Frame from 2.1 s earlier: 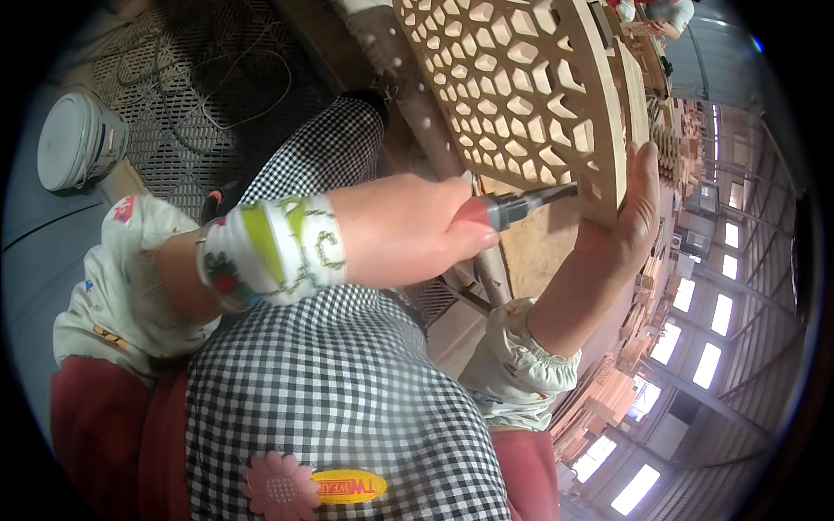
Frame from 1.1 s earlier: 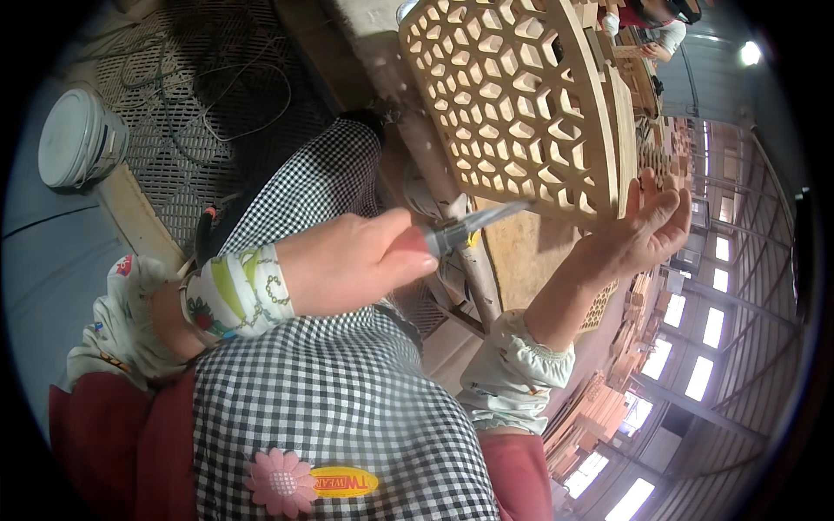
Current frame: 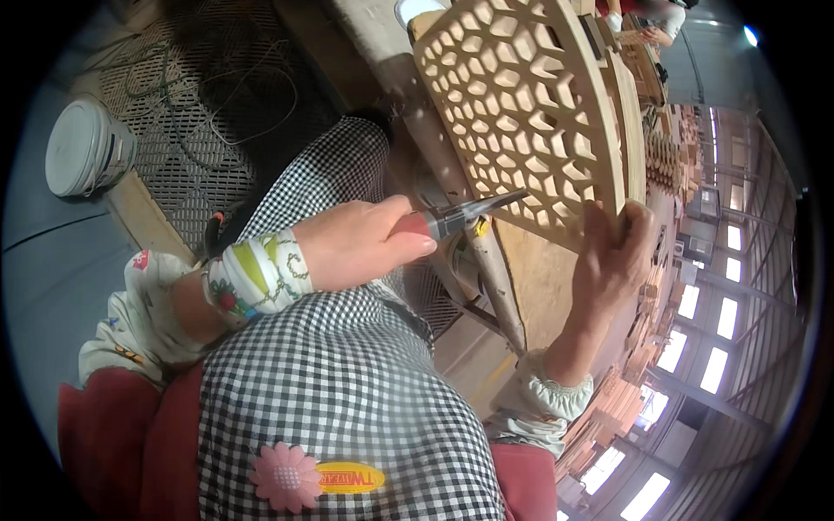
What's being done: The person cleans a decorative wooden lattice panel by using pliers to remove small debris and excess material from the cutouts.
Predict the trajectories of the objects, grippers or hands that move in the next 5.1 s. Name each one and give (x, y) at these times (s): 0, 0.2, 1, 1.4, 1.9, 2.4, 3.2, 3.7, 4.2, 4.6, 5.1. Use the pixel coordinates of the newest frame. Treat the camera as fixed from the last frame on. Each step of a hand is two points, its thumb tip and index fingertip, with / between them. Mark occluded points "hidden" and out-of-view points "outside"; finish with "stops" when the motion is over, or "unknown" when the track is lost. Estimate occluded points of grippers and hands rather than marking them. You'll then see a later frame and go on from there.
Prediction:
red-handled filing tool: (434, 223) (442, 221) (470, 212) (471, 207) (485, 245) (489, 233) (469, 218) (474, 223) (472, 224) (478, 239) (496, 241)
left hand: (420, 244)/(394, 237) (432, 238)/(406, 229) (460, 237)/(432, 212) (459, 232)/(432, 209) (468, 271)/(439, 243) (477, 262)/(448, 230) (463, 233)/(437, 225) (473, 231)/(448, 247) (466, 231)/(447, 249) (469, 254)/(444, 275) (492, 258)/(470, 273)
right hand: (596, 198)/(616, 204) (595, 197)/(599, 220) (597, 185)/(591, 221) (604, 183)/(593, 218) (592, 186)/(590, 226) (597, 183)/(591, 224) (597, 184)/(591, 226) (599, 187)/(593, 222) (611, 213)/(597, 215) (606, 218)/(595, 224) (602, 215)/(589, 224)

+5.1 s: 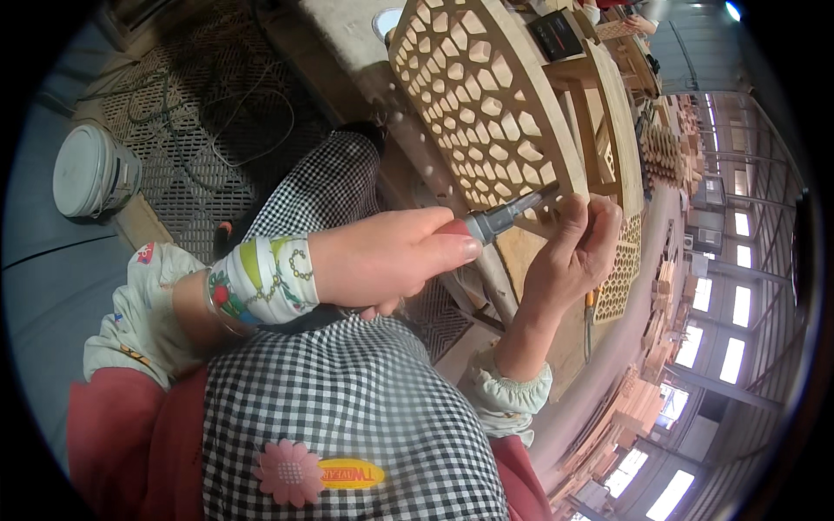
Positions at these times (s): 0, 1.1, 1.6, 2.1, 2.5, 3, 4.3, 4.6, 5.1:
wooden lattice panel: (486, 111) (484, 107) (476, 107) (480, 109) (480, 107) (479, 105) (476, 103) (468, 106) (468, 105)
red-handled filing tool: (472, 229) (431, 235) (419, 185) (423, 185) (420, 185) (414, 184) (405, 206) (429, 211) (430, 202)
left hand: (467, 246)/(450, 264) (419, 253)/(404, 253) (410, 211)/(379, 192) (417, 207)/(385, 192) (410, 207)/(381, 193) (406, 203)/(377, 195) (402, 229)/(373, 210) (418, 245)/(383, 217) (418, 234)/(386, 214)
right hand: (581, 195)/(571, 207) (578, 187)/(575, 206) (554, 166)/(559, 204) (552, 165)/(561, 205) unknown

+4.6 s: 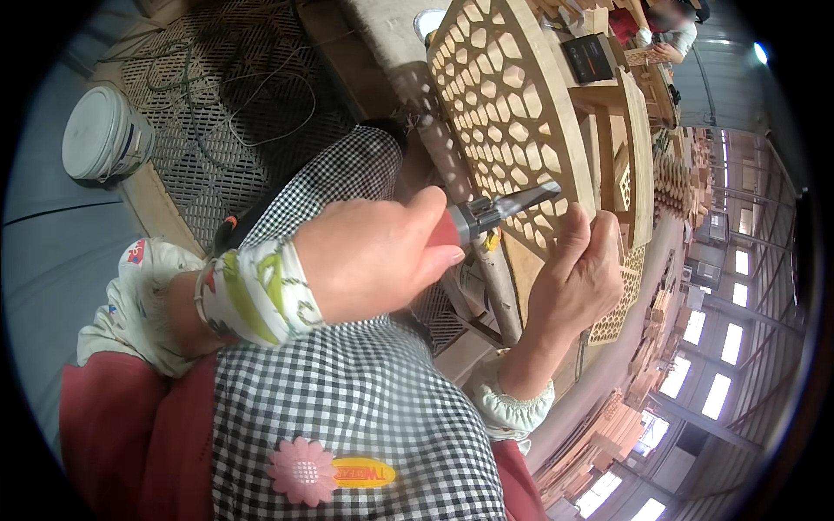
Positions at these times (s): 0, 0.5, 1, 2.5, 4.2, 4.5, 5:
red-handled filing tool: (459, 224) (460, 215) (459, 226) (458, 180) (450, 221) (452, 222) (474, 214)
left hand: (444, 257)/(412, 224) (446, 245)/(414, 221) (449, 255)/(421, 225) (438, 212)/(414, 166) (444, 221)/(429, 252) (448, 225)/(433, 252) (468, 219)/(442, 241)

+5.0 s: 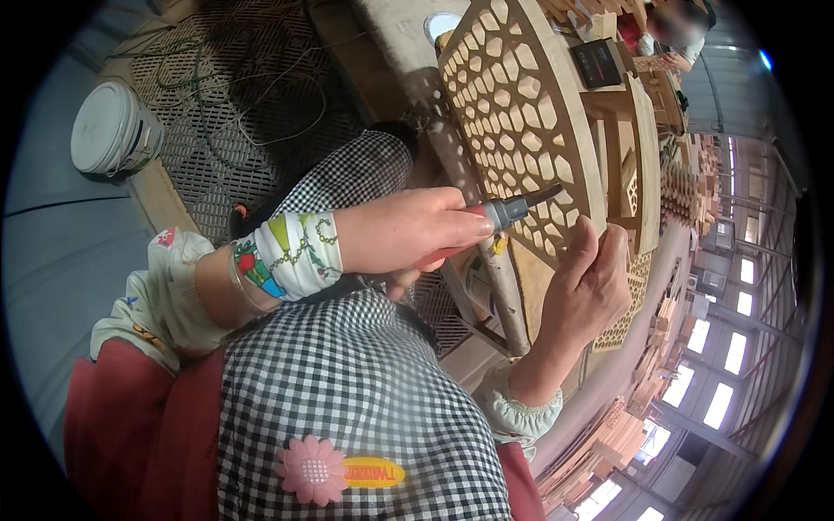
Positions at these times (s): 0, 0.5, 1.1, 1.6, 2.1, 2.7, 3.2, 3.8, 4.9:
wooden lattice panel: (519, 130) (528, 137) (533, 133) (538, 136) (535, 136) (528, 128) (526, 132) (528, 127) (530, 139)
red-handled filing tool: (485, 219) (456, 198) (475, 175) (461, 176) (458, 183) (483, 188) (461, 198) (469, 211) (462, 242)
left hand: (479, 224)/(452, 244) (440, 222)/(414, 190) (460, 201)/(441, 168) (446, 203)/(422, 169) (447, 210)/(421, 173) (470, 211)/(445, 187) (450, 216)/(434, 204) (468, 206)/(444, 246) (460, 245)/(431, 267)
right hand: (585, 215)/(586, 244) (597, 211)/(594, 242) (602, 198)/(599, 238) (600, 200)/(597, 239) (603, 203)/(598, 236) (608, 212)/(598, 236) (600, 219)/(591, 234) (600, 214)/(590, 238) (607, 218)/(595, 234)

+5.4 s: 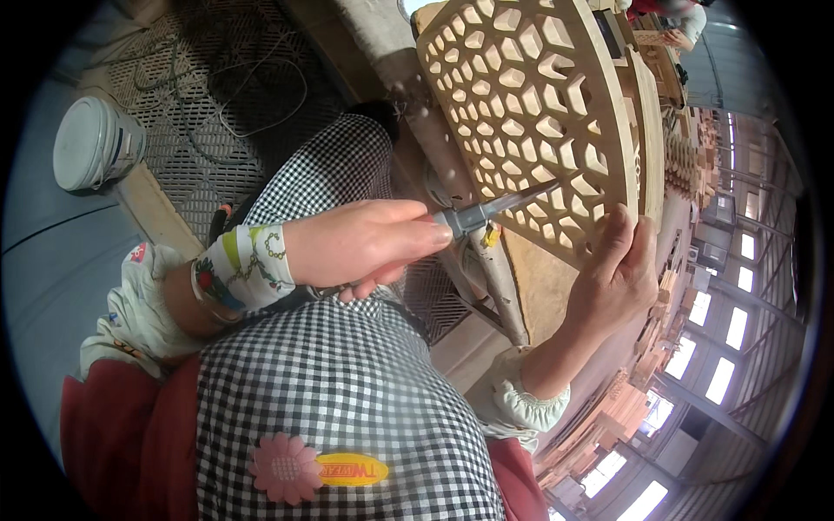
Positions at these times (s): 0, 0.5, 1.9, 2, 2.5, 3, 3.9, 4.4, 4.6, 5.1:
red-handled filing tool: (448, 225) (465, 192) (443, 202) (446, 199) (417, 199) (446, 179) (444, 193) (429, 193) (421, 193) (455, 169)
left hand: (434, 232)/(415, 256) (468, 189)/(441, 222) (441, 225)/(403, 203) (445, 220)/(409, 201) (414, 211)/(387, 229) (448, 182)/(416, 210) (461, 184)/(427, 224) (422, 212)/(397, 197) (417, 214)/(387, 194) (448, 189)/(429, 164)
right hand: (619, 202)/(604, 223) (596, 204)/(601, 237) (600, 208)/(593, 243) (599, 206)/(593, 240) (608, 196)/(608, 229) (587, 212)/(586, 193) (589, 214)/(588, 197) (598, 189)/(593, 182) (593, 199)/(589, 190) (577, 199)/(570, 199)

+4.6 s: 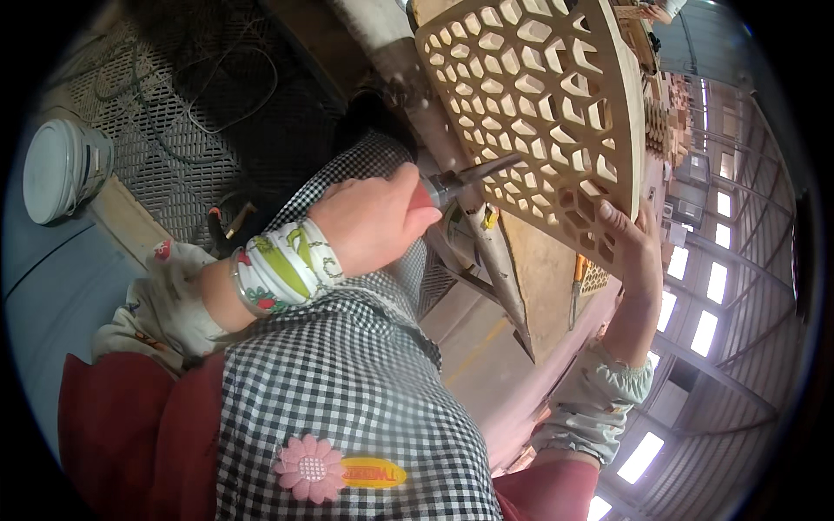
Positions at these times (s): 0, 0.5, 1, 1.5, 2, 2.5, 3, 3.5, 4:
wooden lattice panel: (537, 117) (539, 127) (547, 142) (549, 140) (543, 120) stops
red-handled filing tool: (430, 191) (462, 166) (412, 192) (443, 176) (416, 169) (427, 169) (410, 185) (418, 176) (440, 167)
left hand: (428, 213)/(396, 194) (457, 187)/(435, 161) (413, 212)/(382, 195) (443, 192)/(421, 175) (418, 188)/(396, 174) (440, 172)/(415, 192) (408, 190)/(389, 213) (422, 183)/(400, 204) (445, 183)/(421, 179)
right hand: (597, 198)/(588, 183) (585, 201)/(573, 194) (593, 204)/(580, 181) (599, 210)/(583, 195) (606, 208)/(593, 170) (607, 218)/(594, 176) (604, 217)/(593, 175) (608, 224)/(589, 175) (604, 228)/(587, 179)

